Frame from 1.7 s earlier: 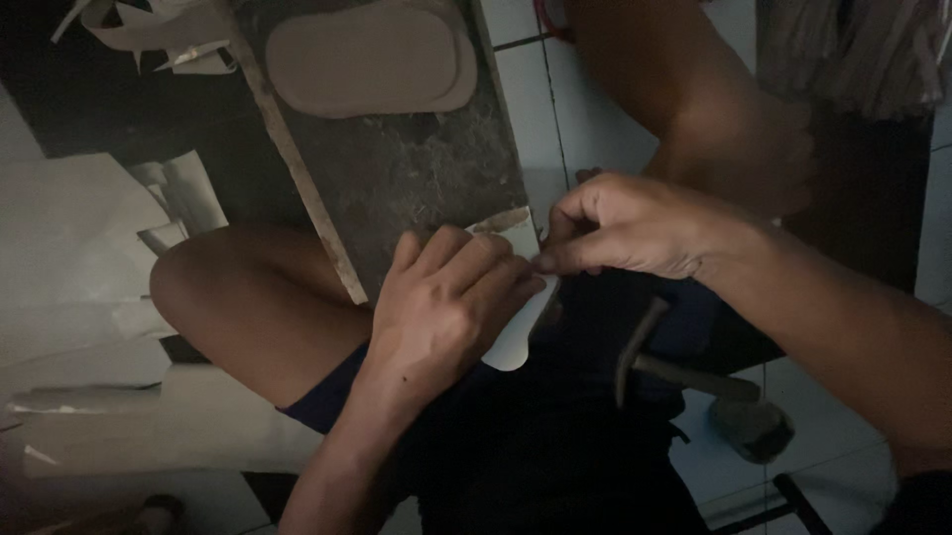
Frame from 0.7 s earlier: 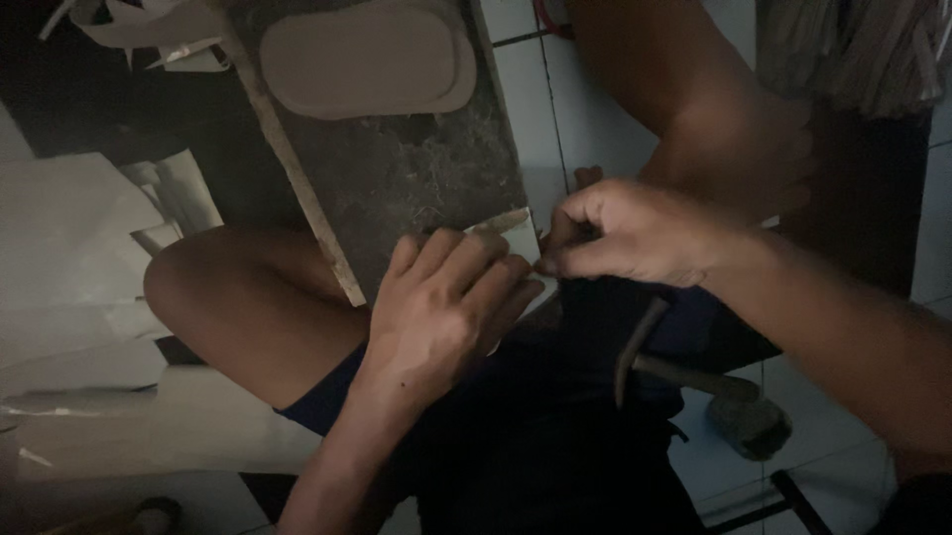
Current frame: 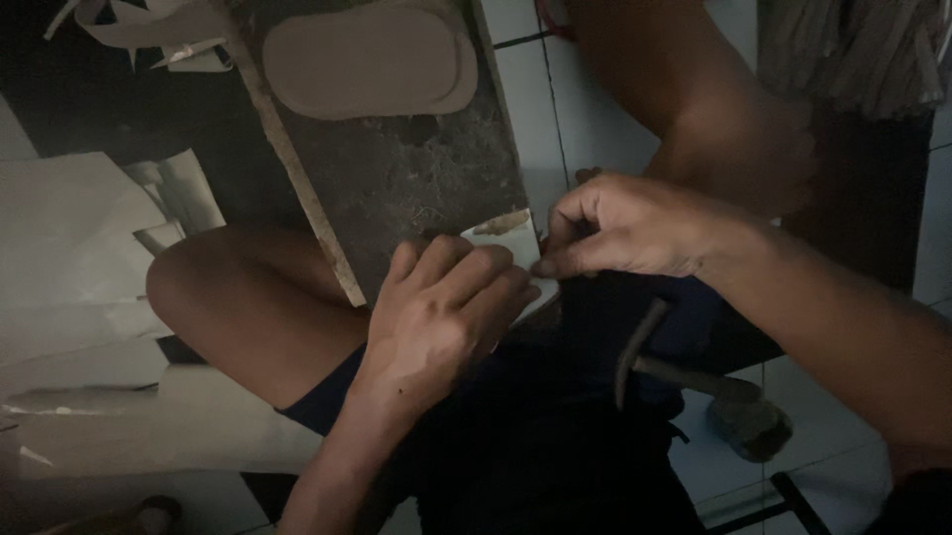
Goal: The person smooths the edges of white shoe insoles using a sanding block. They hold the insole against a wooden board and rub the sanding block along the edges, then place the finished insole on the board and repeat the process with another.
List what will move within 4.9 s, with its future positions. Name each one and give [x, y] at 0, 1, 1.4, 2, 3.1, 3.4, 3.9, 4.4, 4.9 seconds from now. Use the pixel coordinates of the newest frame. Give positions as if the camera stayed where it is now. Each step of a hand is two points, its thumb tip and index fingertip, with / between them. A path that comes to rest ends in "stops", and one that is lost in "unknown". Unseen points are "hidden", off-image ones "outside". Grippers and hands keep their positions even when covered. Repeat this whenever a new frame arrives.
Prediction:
white and tan insole piece with folded edge: [538, 297] [538, 287] [524, 292] [539, 269] [555, 284] [547, 287] [541, 293] stops
left hand: [522, 296]/[522, 281] [508, 312]/[519, 297] [510, 294]/[526, 257] [504, 298]/[532, 255] [527, 293]/[513, 265] [520, 294]/[519, 274] [525, 282]/[513, 269] stops
right hand: [540, 273]/[556, 273] [550, 252]/[562, 260] [528, 241]/[529, 242] [538, 216]/[540, 234] [545, 276]/[551, 265] [545, 275]/[552, 273] [544, 280]/[553, 276] [540, 279]/[544, 273] [543, 278]/[545, 271]

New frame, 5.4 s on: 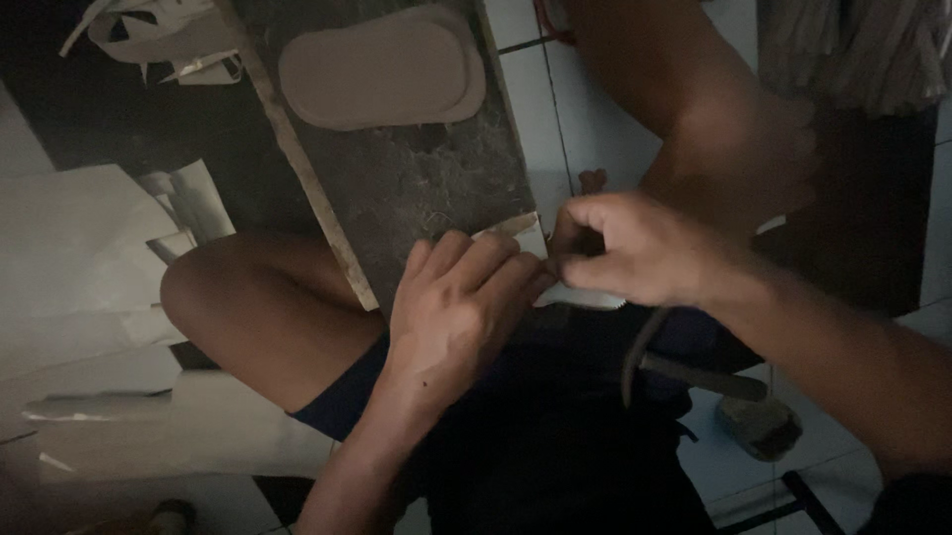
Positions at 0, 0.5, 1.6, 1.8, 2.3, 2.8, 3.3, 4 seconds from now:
white and tan insole piece with folded edge: [565, 294] [569, 293] [567, 302] [570, 301] [566, 307] [561, 311] [557, 315] [544, 319]
left hand: [535, 280]/[534, 261] [543, 280]/[528, 268] [538, 288]/[527, 275] [540, 285]/[531, 271] [541, 284]/[527, 275] [539, 288]/[525, 273] [538, 288]/[520, 277] [537, 293]/[514, 274]

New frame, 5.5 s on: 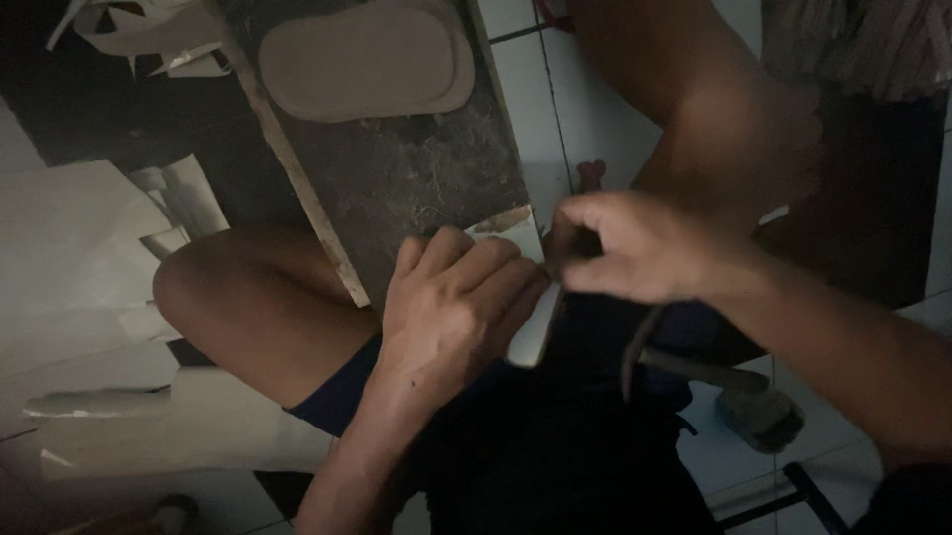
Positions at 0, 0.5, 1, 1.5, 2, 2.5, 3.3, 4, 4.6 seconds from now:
white and tan insole piece with folded edge: [535, 320] [533, 317] [532, 314] [541, 300] [546, 294] [547, 292] [537, 270] [539, 259] [527, 262]
small cobbler's hammer: [675, 366] [675, 366] [675, 366] [675, 366] [675, 366] [675, 366] [675, 366] [675, 366] [659, 347]
left hand: [539, 284]/[532, 271] [537, 284]/[525, 273] [532, 285]/[523, 269] [532, 286]/[521, 273] [513, 294]/[537, 272] [515, 302]/[534, 282] [528, 303]/[506, 293] [516, 306]/[528, 252] [527, 274]/[466, 230]
right hand: [572, 280]/[564, 262] [548, 270]/[555, 272] [558, 269]/[560, 264] [562, 275]/[562, 259] [563, 281]/[567, 262] [558, 280]/[569, 267] [553, 261]/[547, 231] [546, 247]/[550, 212] [670, 370]/[660, 325]

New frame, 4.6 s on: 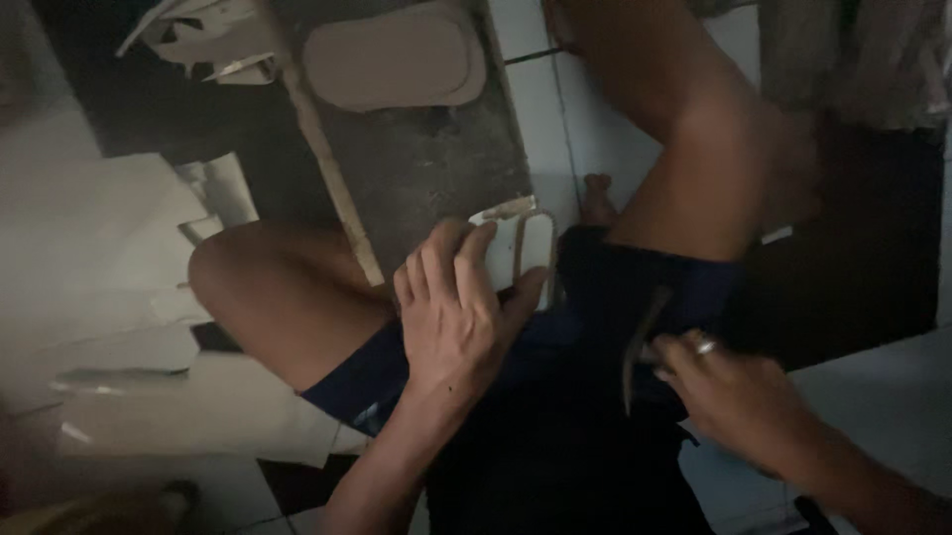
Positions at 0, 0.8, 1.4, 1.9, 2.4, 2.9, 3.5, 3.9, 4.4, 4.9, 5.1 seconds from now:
white and tan insole piece with folded edge: [534, 259] [536, 265] [534, 254] [538, 249] [537, 248] [536, 247] [504, 260] [516, 264] [519, 262] [520, 253] [519, 252]
small cobbler's hammer: [662, 355] [624, 278] [661, 260] [610, 251] [666, 254] [657, 258] [655, 247] [608, 273] [593, 276] [677, 304] [628, 283]
left hand: [534, 271]/[480, 226] [541, 275]/[479, 219] [522, 299]/[526, 272] [527, 298]/[538, 269] [535, 300]/[540, 263] [532, 305]/[542, 261] [479, 299]/[510, 257] [505, 301]/[518, 266] [510, 299]/[516, 267] [514, 293]/[529, 262] [512, 294]/[523, 260]
right hand: [674, 382]/[665, 337] [587, 291]/[594, 239] [632, 281]/[646, 222] [590, 267]/[600, 215] [612, 269]/[628, 215] [609, 276]/[628, 218] [633, 277]/[640, 236] [599, 298]/[602, 251] [579, 295]/[583, 247] [624, 301]/[650, 243] [605, 306]/[623, 244]

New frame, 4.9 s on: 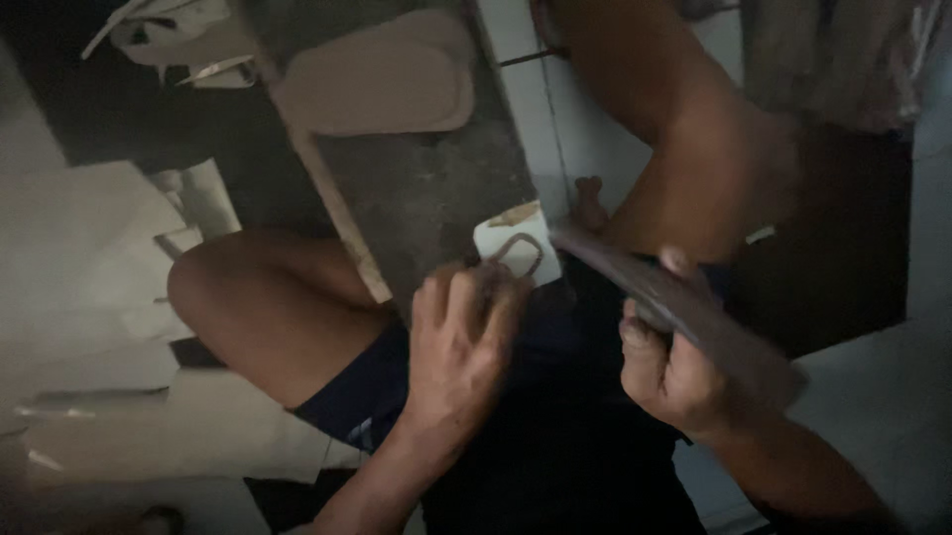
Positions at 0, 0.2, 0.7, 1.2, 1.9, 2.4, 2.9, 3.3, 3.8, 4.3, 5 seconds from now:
white and tan insole piece with folded edge: [510, 263] [509, 261] [513, 259] [516, 262] [709, 295] [810, 236] hidden hidden hidden hidden hidden
small cobbler's hammer: [672, 315] [621, 293] [617, 309] [645, 336] [668, 383] stops
white and tan oval insole piece: [367, 85] [367, 85] [367, 85] [367, 85] [367, 85] [461, 111] [427, 177] [581, 293] [548, 267] [545, 253] [588, 235]
left hand: [506, 305]/[521, 273] [503, 305]/[515, 271] [524, 299]/[512, 269] [508, 308]/[507, 260] [571, 305]/[563, 256] [589, 279]/[600, 238] [578, 211]/[611, 177] [525, 308]/[539, 273] [521, 290]/[518, 243] [502, 290]/[518, 258] [547, 290]/[549, 264]
right hand: [619, 312]/[646, 253] [599, 316]/[617, 253] [592, 317]/[605, 258] [657, 358]/[643, 315] [713, 328]/[718, 301] [729, 271]/[751, 253] [718, 313]/[740, 277] [643, 312]/[642, 263] [554, 264]/[542, 234] [553, 254]/[550, 245] [573, 227]/[568, 233]

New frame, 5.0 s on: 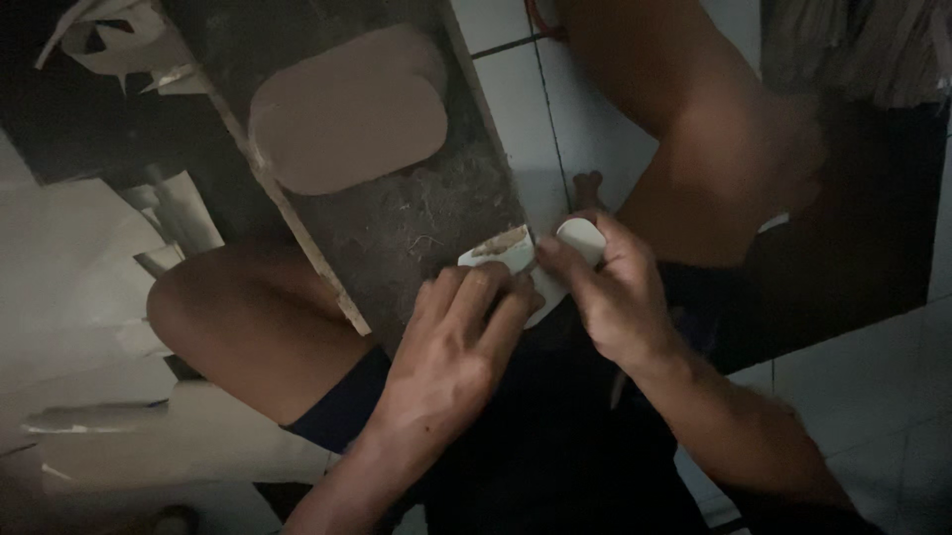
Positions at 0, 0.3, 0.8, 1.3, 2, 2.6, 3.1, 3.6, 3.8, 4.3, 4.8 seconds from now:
white and tan oval insole piece: [558, 267] [568, 256] [553, 306] [551, 310] [559, 313] [562, 312] [561, 318] [558, 325] [556, 325] [555, 330] [549, 336]
left hand: [524, 315]/[525, 288] [528, 309]/[539, 281] [524, 298]/[511, 281] [525, 307]/[515, 283] [525, 302]/[511, 285] [526, 298]/[510, 284] [524, 297]/[509, 286] [523, 301]/[505, 288] [522, 296]/[504, 288] [526, 307]/[506, 289] [522, 307]/[511, 290]
right hand: [552, 243]/[548, 248] [564, 227]/[561, 228] [551, 283]/[547, 261] [552, 283]/[559, 272] [543, 276]/[551, 279] [539, 274]/[546, 274] [548, 274]/[551, 275] [549, 287]/[552, 280] [537, 278]/[546, 279] [549, 283]/[555, 277] [540, 286]/[546, 279]

